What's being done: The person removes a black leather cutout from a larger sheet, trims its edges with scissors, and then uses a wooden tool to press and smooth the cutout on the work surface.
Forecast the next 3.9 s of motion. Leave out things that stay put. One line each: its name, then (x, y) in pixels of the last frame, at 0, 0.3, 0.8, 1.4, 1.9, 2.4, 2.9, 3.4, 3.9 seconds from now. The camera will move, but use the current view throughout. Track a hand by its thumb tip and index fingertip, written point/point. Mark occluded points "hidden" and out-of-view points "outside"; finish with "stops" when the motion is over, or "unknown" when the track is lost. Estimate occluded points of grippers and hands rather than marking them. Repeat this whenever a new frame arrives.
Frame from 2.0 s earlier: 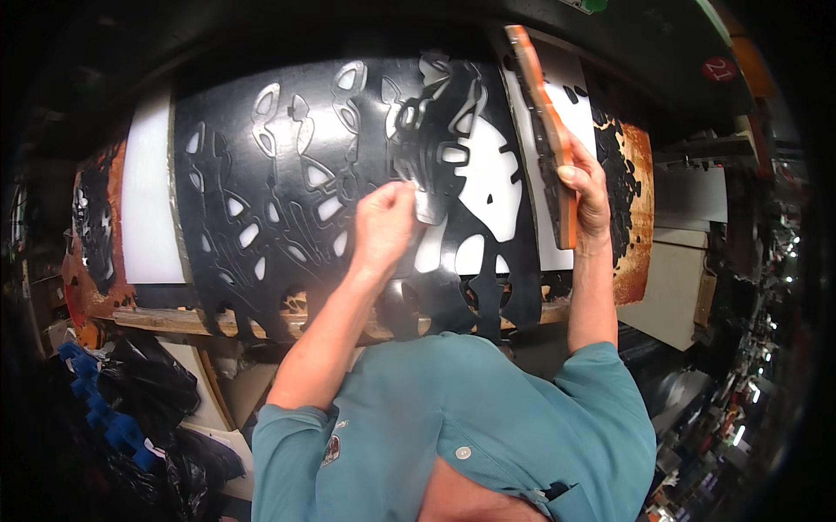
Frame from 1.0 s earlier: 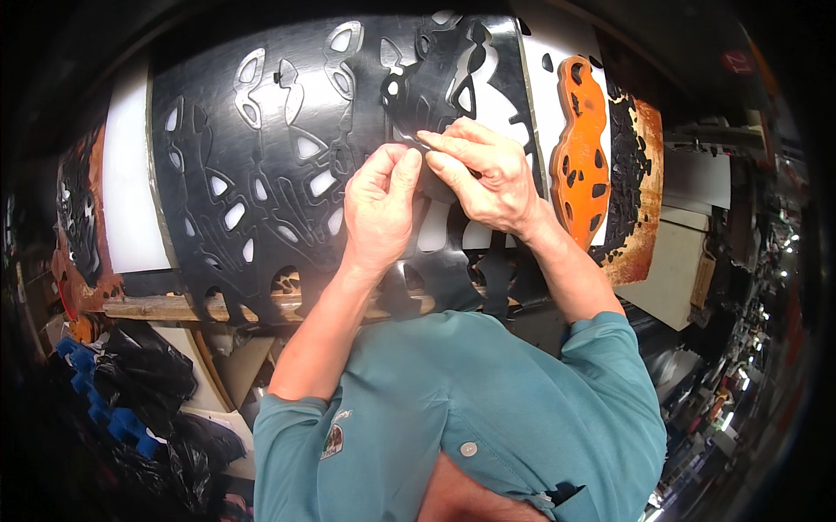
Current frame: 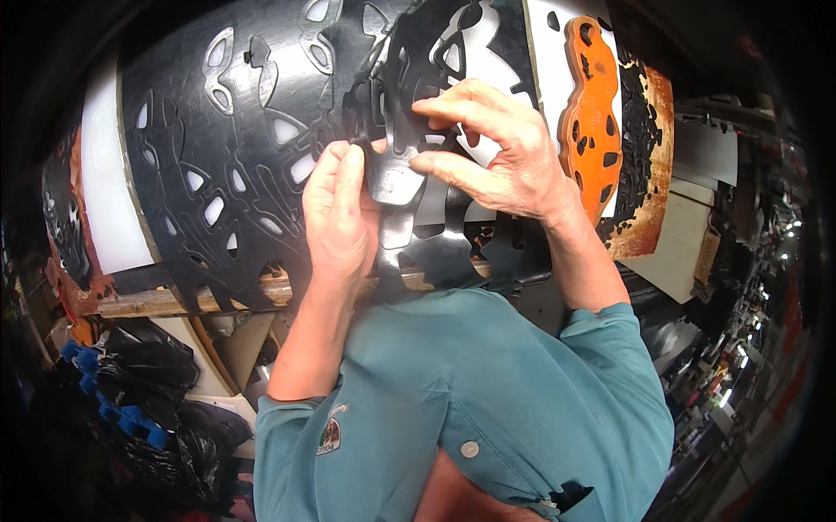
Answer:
bunch of black leather cutouts: (398, 104) (405, 83) (400, 80) (335, 185) (305, 192) (176, 210) (181, 217) (195, 215) (207, 224)
left hand: (345, 154)/(370, 143) (394, 166)/(375, 136) (389, 170)/(381, 149) (306, 256)/(298, 238) (281, 262)/(283, 229) (241, 284)/(215, 275) (239, 278)/(220, 273) (237, 298)/(227, 282) (232, 291)/(228, 288)
right hand: (423, 163)/(421, 110) (420, 165)/(421, 129) (436, 103)/(435, 117) (598, 27)/(620, 5) (321, 161)/(315, 159) (224, 214)/(181, 226) (224, 219)/(184, 222) (251, 268)/(210, 252) (270, 287)/(218, 261)

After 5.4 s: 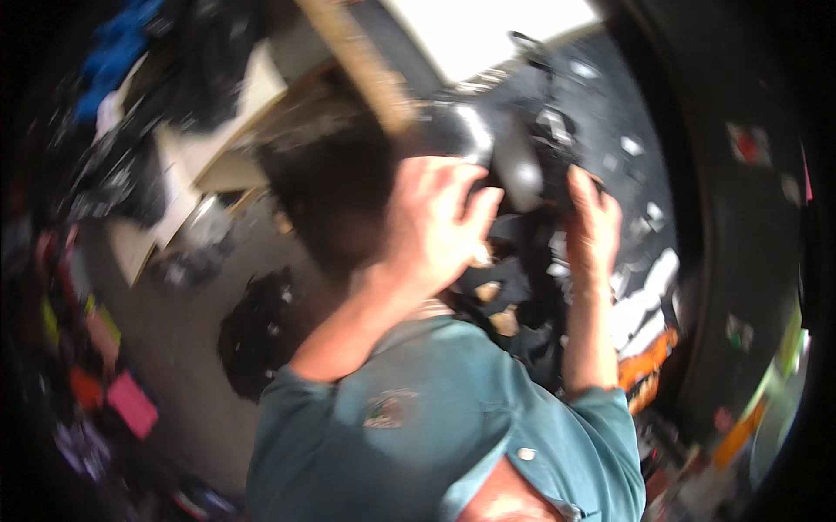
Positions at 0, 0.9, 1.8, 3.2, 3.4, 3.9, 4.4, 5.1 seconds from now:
bunch of black leather cutouts: (555, 150) (567, 162) (577, 227) (604, 237) (602, 236) (607, 239) (596, 242) (597, 241)
large black leather sheet: (562, 209) (583, 211) (588, 183) stops
left hand: (489, 192)/(480, 175) (497, 127)/(490, 144) (477, 269)/(482, 260) (595, 262)/(583, 256) (587, 256)/(580, 251) (595, 274)/(591, 251) (564, 250)/(570, 251) (576, 237)/(558, 253)
right hand: (577, 170)/(570, 170) (619, 179)/(592, 181) (535, 275)/(546, 260) (626, 257)/(601, 245) (628, 249)/(605, 239) (631, 254)/(605, 247) (612, 263)/(590, 254) (616, 259)/(593, 263)

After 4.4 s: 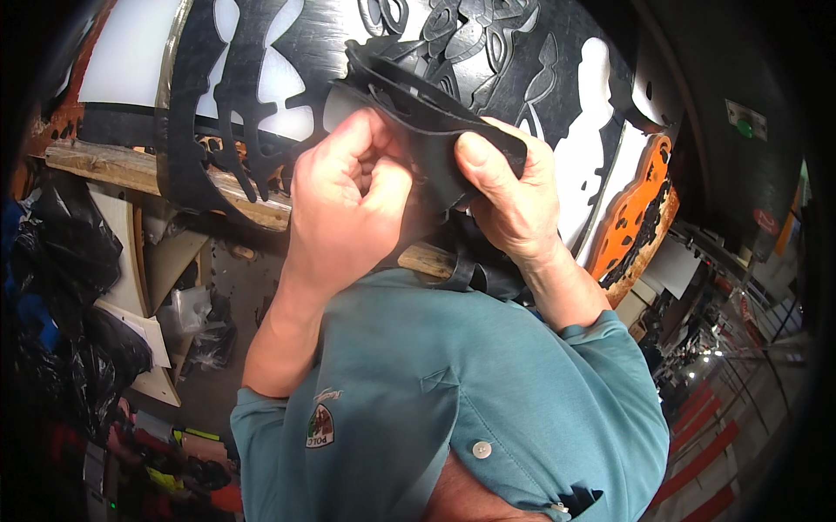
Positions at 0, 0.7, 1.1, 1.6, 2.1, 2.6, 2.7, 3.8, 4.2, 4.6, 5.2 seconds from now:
bunch of black leather cutouts: (431, 117) (435, 113) (493, 79) (645, 100) (545, 145) (499, 167) (500, 171) (523, 151) (513, 160) (504, 165) (524, 158)
large black leather sheet: (333, 65) (333, 65) (353, 98) (398, 109) (437, 108) stops
left hand: (394, 160)/(406, 155) (392, 136)/(394, 168) (282, 161)/(280, 178) (173, 184)/(182, 186) (427, 231)/(417, 200) (454, 214)/(444, 193) (451, 213)/(439, 197) (512, 216)/(489, 205) (472, 205)/(455, 209) (453, 193)/(455, 212) (451, 200)/(443, 191)
right hand: (466, 139)/(433, 141) (480, 120)/(455, 144) (602, 81)/(587, 61) (678, 143)/(668, 132) (528, 226)/(540, 206) (478, 276)/(497, 233) (494, 259)/(508, 230) (549, 185)/(516, 175) (525, 192)/(513, 214) (535, 169)/(509, 171) (580, 162)/(549, 146)

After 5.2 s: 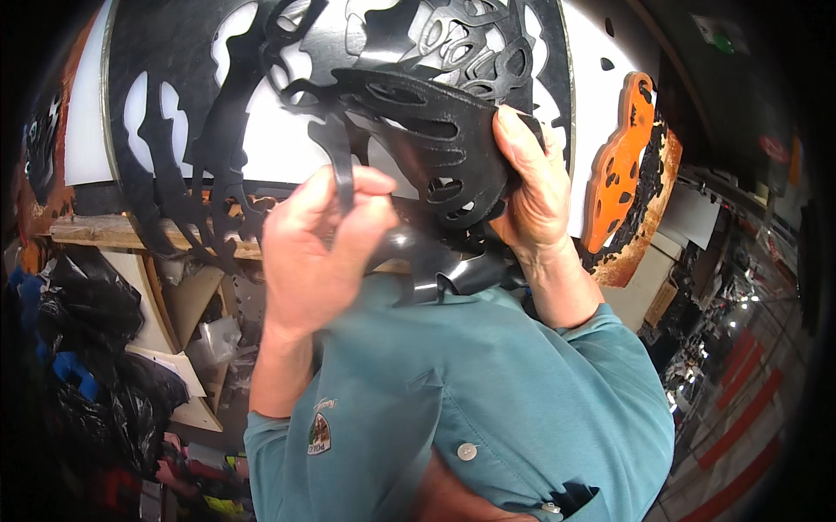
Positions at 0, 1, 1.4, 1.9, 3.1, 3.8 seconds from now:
bunch of black leather cutouts: (438, 137) (628, 72) (668, 92) (380, 133) (183, 108) hidden
large black leather sheet: (333, 111) (345, 113) (296, 104) stops
left hand: (374, 202)/(371, 193) (236, 192)/(251, 212) (270, 210)/(290, 182) (330, 223)/(366, 197) (151, 173)/(165, 185) unknown
right hand: (505, 122)/(465, 115) (716, 121)/(704, 102) (668, 119)/(691, 101) (389, 239)/(367, 200) (483, 83)/(472, 91) (478, 91)/(469, 97)

